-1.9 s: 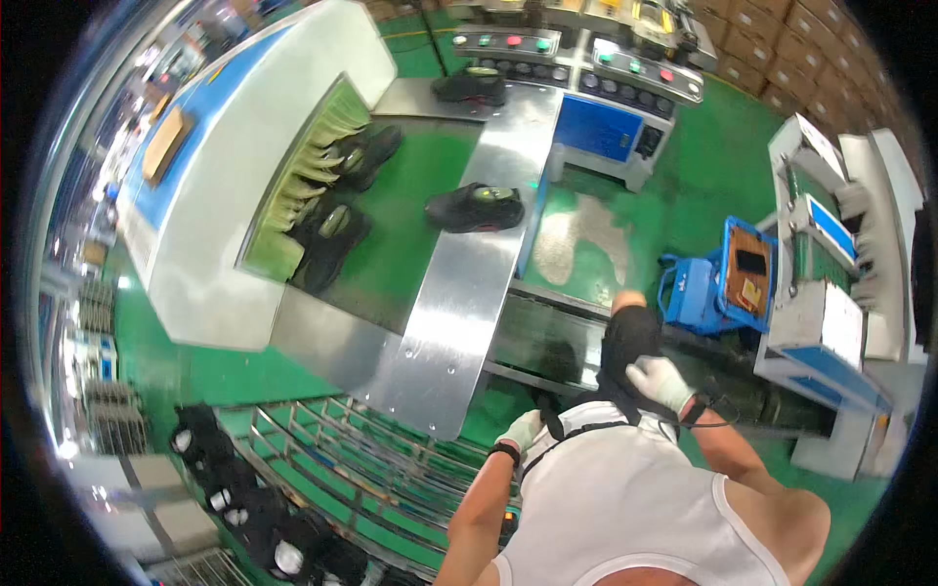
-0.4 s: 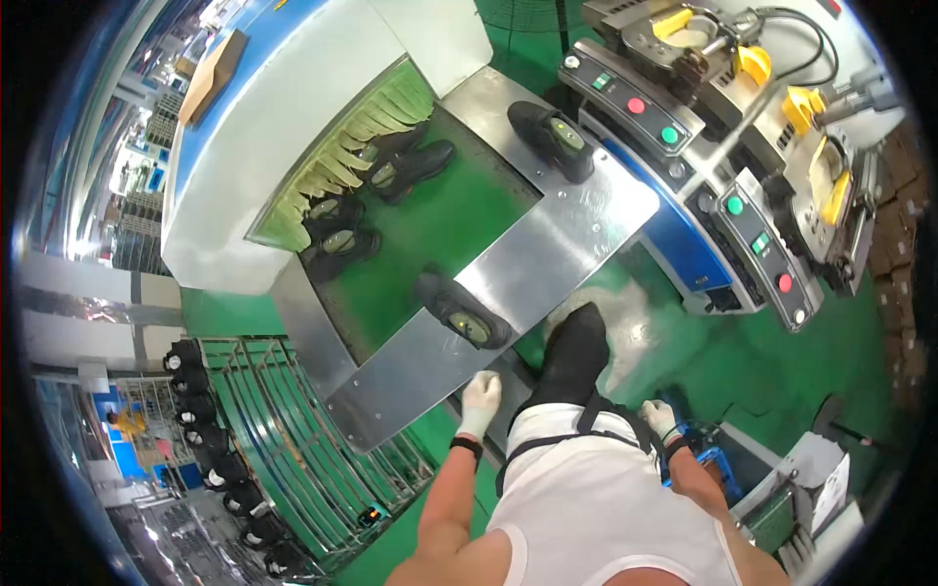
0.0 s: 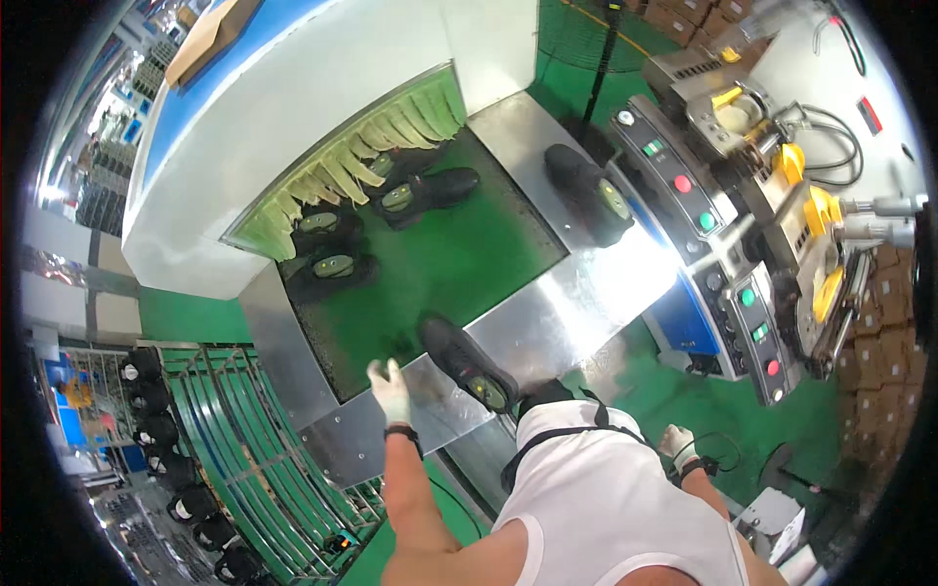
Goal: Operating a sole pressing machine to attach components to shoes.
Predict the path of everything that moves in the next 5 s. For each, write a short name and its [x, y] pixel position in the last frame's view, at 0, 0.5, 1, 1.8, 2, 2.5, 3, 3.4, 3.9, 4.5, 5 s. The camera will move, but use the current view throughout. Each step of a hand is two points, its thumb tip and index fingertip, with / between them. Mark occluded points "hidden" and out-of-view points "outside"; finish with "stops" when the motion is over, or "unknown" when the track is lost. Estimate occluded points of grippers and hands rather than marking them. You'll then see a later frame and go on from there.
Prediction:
black sneaker on green last: [331, 271] [332, 282] [331, 291] [731, 260] [815, 294] [843, 322] [809, 289] [811, 281] [820, 279] [844, 273] [844, 273]
left hand: [392, 362]/[374, 361] [312, 275]/[302, 278] [323, 294]/[316, 290] [743, 325]/[751, 313] [807, 363]/[831, 357] [739, 303]/[748, 291] [648, 276]/[645, 263] [653, 267]/[650, 259] [667, 270]/[662, 266] [643, 292]/[640, 286] [552, 369]/[545, 365]
right hand: [666, 426]/[666, 429] [659, 341]/[658, 345] [599, 295]/[598, 295] [697, 328]/[716, 307] [767, 347]/[768, 332] [844, 337]/[842, 328] [816, 271]/[821, 280] [817, 261]/[824, 281] [806, 278]/[823, 279] [806, 263]/[822, 262] [714, 299]/[739, 283]

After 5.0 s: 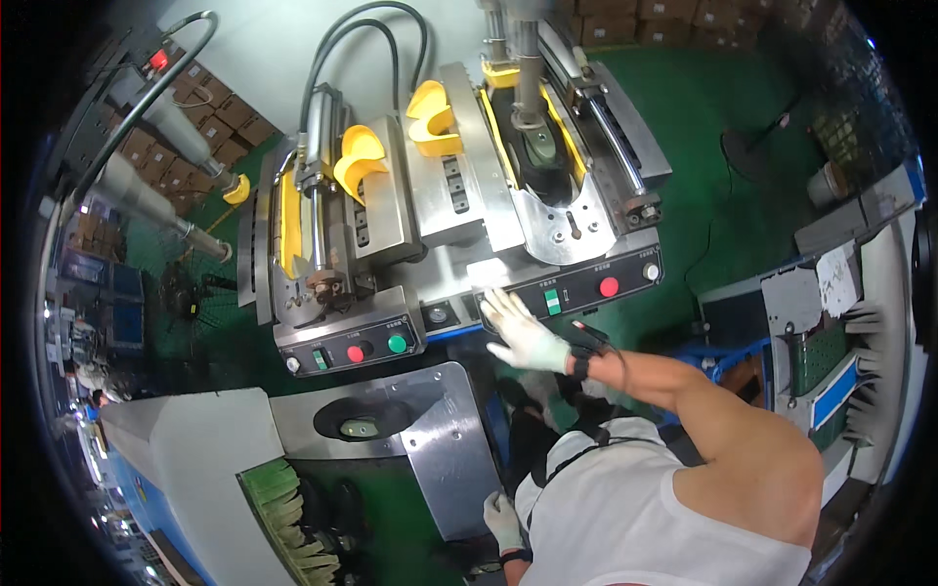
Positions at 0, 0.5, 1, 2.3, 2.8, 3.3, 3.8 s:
black sneaker on green last: [346, 516] [346, 516] [346, 516] [371, 516] [346, 504] [295, 358] [296, 224]
left hand: [502, 496]/[499, 493] [481, 466]/[478, 463] [405, 517]/[387, 518] [373, 518]/[372, 514] [355, 496]/[357, 493] [273, 419]/[253, 400] [389, 488]/[382, 481]
right hand: [492, 348]/[486, 303] [569, 381]/[577, 372] [598, 379]/[603, 373] [446, 483]/[443, 458] [408, 515]/[384, 471] [329, 357]/[332, 358] [281, 208]/[292, 206]

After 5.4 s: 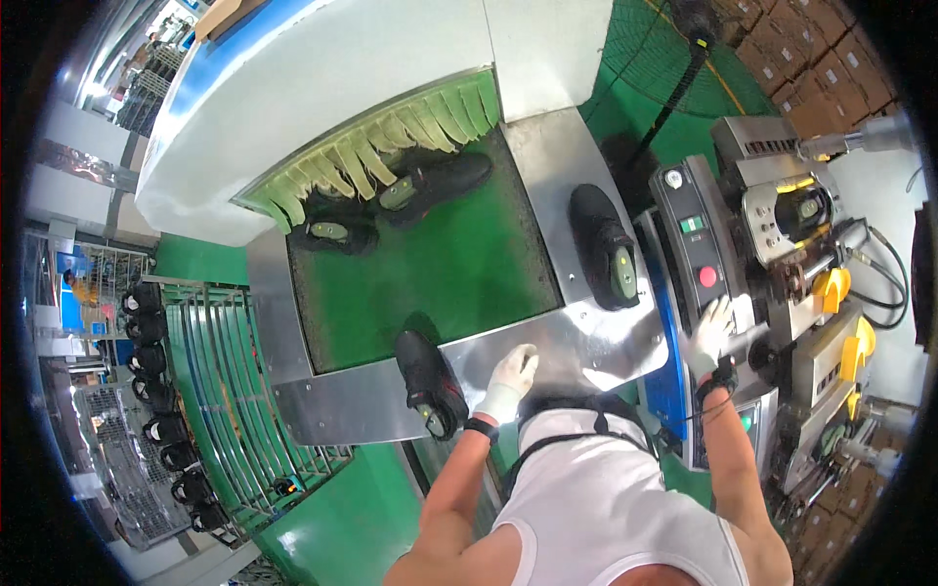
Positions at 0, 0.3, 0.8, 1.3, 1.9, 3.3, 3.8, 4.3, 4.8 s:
black sneaker on green last: [429, 382] [429, 382] [429, 382] [428, 373] [426, 377] [390, 404] stops
black sneaker on green last: [334, 234] [334, 234] [334, 234] [334, 234] [334, 234] [334, 234] [332, 248] [388, 281] [492, 337]
left hand: [534, 358]/[531, 349] [514, 395]/[510, 388] [438, 428]/[420, 418] [435, 379]/[403, 379] [435, 381]/[407, 380] [349, 284]/[327, 267] [315, 253]/[295, 237] [307, 239]/[303, 233] [498, 353]/[502, 338]
right hand: [687, 325]/[722, 298] [675, 350]/[702, 322] [601, 443]/[611, 435] [626, 416]/[620, 414] outside [599, 460]/[599, 458] [590, 527]/[589, 527] [567, 411]/[572, 413] [502, 377]/[525, 349]

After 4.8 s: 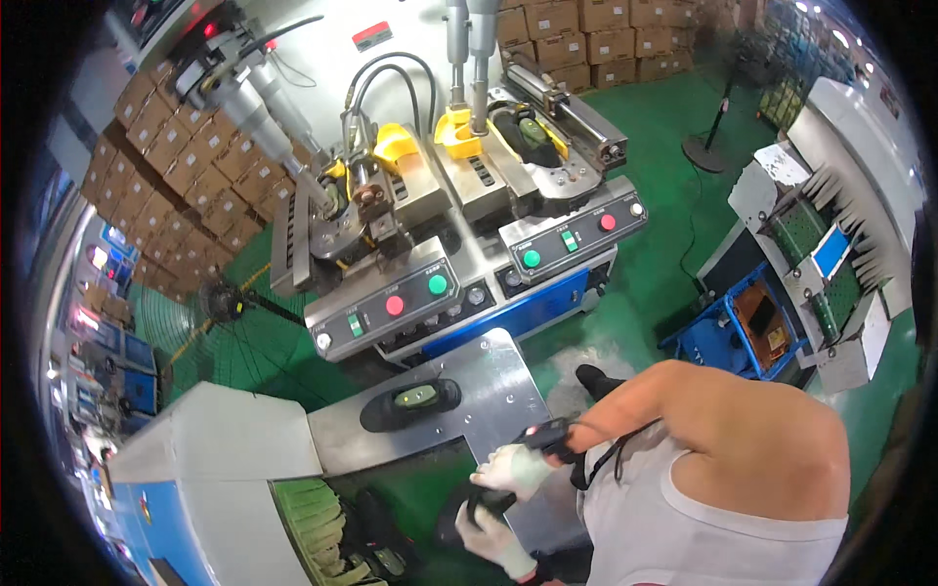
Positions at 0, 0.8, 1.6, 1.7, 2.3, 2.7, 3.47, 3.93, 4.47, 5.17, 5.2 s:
black sneaker on green last: [528, 135] [528, 135] [535, 104] [542, 99] [517, 367] [515, 418] [511, 491] [507, 491] [499, 489] [541, 517] [540, 519]
black sneaker on green last: [472, 510] [632, 197] [654, 203] [648, 194] [540, 141] [528, 152] [526, 140] [529, 120] stops
left hand: [478, 508]/[469, 504] [528, 144]/[506, 131] [535, 108]/[535, 105] [532, 105]/[535, 103] [505, 393]/[511, 384] [495, 486]/[497, 486] [485, 507]/[485, 512] [492, 507]/[482, 512] [542, 480]/[521, 517] [572, 514]/[547, 543] [577, 517]/[547, 547]
right hand: [513, 495]/[484, 481] [675, 204]/[644, 207] [678, 225]/[675, 209] [675, 207]/[670, 193] [530, 116]/[535, 124] [505, 129]/[514, 122] [525, 151]/[525, 128] [512, 176]/[506, 146] [552, 283]/[530, 250] [583, 311]/[572, 293] [585, 312]/[574, 294]

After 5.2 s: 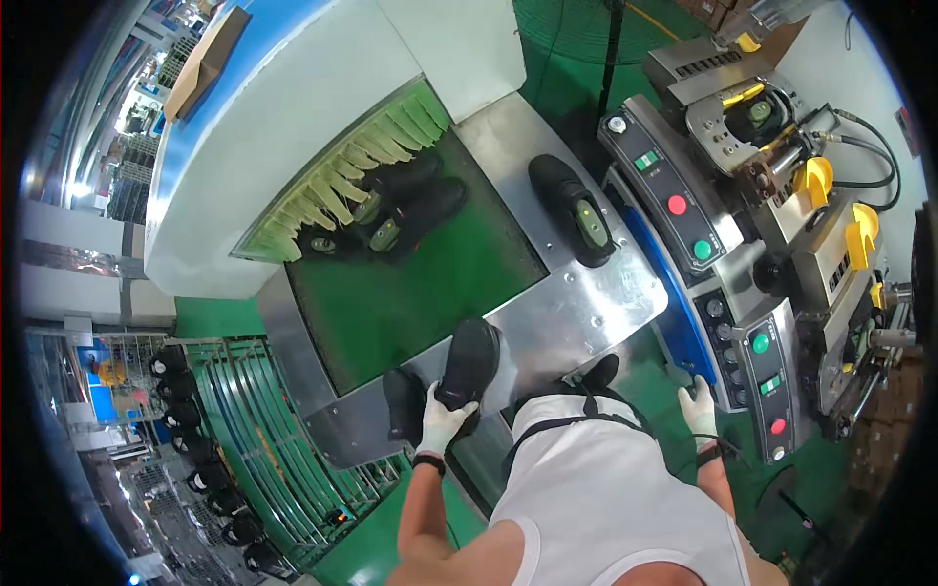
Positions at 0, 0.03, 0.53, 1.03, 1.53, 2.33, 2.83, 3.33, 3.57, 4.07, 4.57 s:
black sneaker on green last: [758, 114] [758, 114] [758, 114] [758, 114] [758, 114] [758, 114] [748, 118] [785, 88] [714, 110] [542, 299] [522, 335]
black sneaker on green last: [416, 215] [416, 215] [417, 204] [433, 214] [464, 234] [751, 266] [852, 287] [831, 263] [800, 194] [758, 137] [738, 147]
left hand: [472, 402]/[436, 379] [469, 407]/[432, 379] [414, 254]/[379, 236] [430, 245]/[419, 223] [452, 249]/[446, 246] [732, 126]/[735, 97] [753, 104]/[747, 99] [768, 75]/[760, 72] [666, 93]/[658, 94] [521, 301]/[520, 298] [519, 329]/[513, 325]
right hand: [680, 390]/[697, 374] [679, 392]/[695, 377] [669, 433]/[686, 426] [656, 401]/[676, 393] [537, 316]/[559, 288] [724, 299]/[700, 284] [812, 357]/[803, 336] [824, 337]/[802, 336] [817, 222]/[808, 227] [770, 114]/[771, 112] [762, 109]/[765, 112]

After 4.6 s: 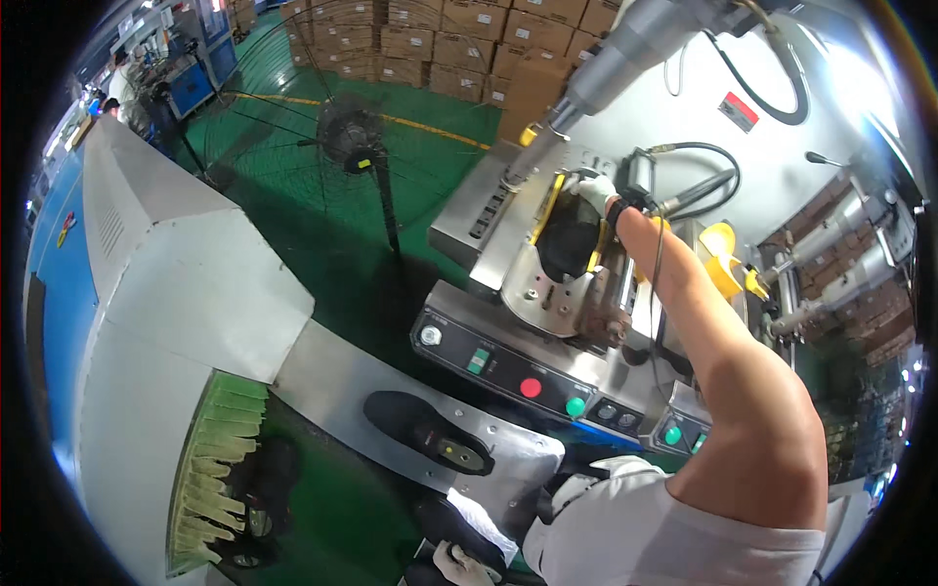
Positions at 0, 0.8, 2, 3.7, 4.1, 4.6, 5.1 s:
black sneaker on green last: [569, 234] [571, 223] [588, 247] hidden hidden hidden hidden
left hand: [457, 540]/[448, 536] [456, 542]/[447, 536] [460, 532]/[451, 526] outside outside outside outside
right hand: [583, 184]/[586, 184] [571, 186]/[595, 184] [560, 396]/[567, 348] [552, 522]/[553, 497] [594, 514]/[598, 493] [531, 537]/[526, 511] [585, 517]/[589, 500]

